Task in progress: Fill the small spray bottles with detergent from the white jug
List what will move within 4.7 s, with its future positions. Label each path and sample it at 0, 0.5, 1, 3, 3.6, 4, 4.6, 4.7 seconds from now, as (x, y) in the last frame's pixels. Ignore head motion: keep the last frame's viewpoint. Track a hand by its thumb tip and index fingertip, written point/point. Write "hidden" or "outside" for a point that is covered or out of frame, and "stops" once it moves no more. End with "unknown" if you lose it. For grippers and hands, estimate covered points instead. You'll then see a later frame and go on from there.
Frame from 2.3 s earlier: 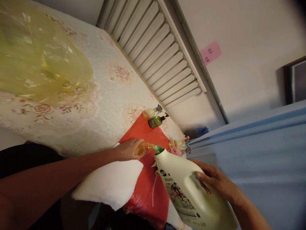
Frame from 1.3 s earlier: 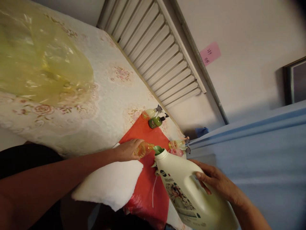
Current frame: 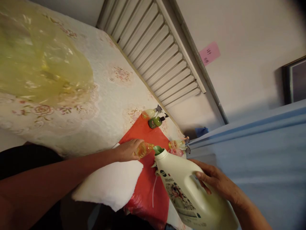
white detergent jug: (186, 186) (186, 186) (184, 186) (157, 131) stops
grey and pale green trigger spray head with tube: (155, 167) (155, 167) (155, 167) (155, 167) (161, 165) (193, 164) (197, 163) (192, 161)
right hand: (194, 171)/(186, 162) (194, 171)/(186, 162) (193, 174)/(185, 163) (166, 149)/(165, 151) (160, 166)/(160, 173) (185, 157)/(188, 155) (187, 154)/(190, 151) (183, 152)/(186, 149)

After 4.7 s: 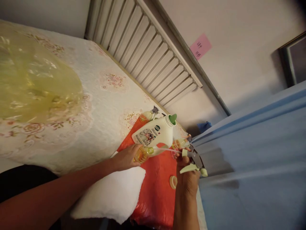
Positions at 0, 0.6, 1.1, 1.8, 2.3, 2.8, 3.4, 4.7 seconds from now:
grey and pale green trigger spray head with tube: (195, 161) (160, 153) (158, 153) (159, 153) (159, 153) (157, 152) (154, 148) (155, 144)
right hand: (183, 154)/(186, 150) (153, 153)/(153, 150) (152, 152)/(149, 150) (150, 153)/(151, 150) (151, 152)/(153, 146) (151, 154)/(151, 148) (149, 153)/(151, 147) (148, 152)/(152, 146)

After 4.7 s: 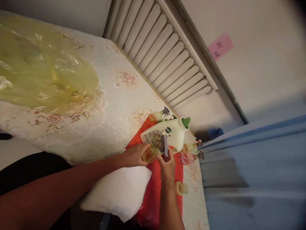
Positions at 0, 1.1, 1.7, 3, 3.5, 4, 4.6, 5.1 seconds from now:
small clear yellow spray bottle: (150, 154) (150, 154) (149, 154) (158, 159) (183, 174) (195, 175) (191, 171) (189, 169)
grey and pale green trigger spray head with tube: (164, 145) (166, 149) (166, 149) (173, 154) (200, 169) (208, 171) (202, 165) (201, 163)
left hand: (146, 162)/(151, 146) (146, 163)/(152, 147) (148, 162)/(152, 147) (136, 159)/(135, 161) (137, 157)/(135, 161) stops
right hand: (157, 153)/(161, 147) (158, 154)/(161, 151) (153, 156)/(158, 149) (158, 163)/(164, 153) (186, 177)/(186, 170) (198, 177)/(197, 172) (193, 172)/(193, 166) (190, 168)/(192, 167)

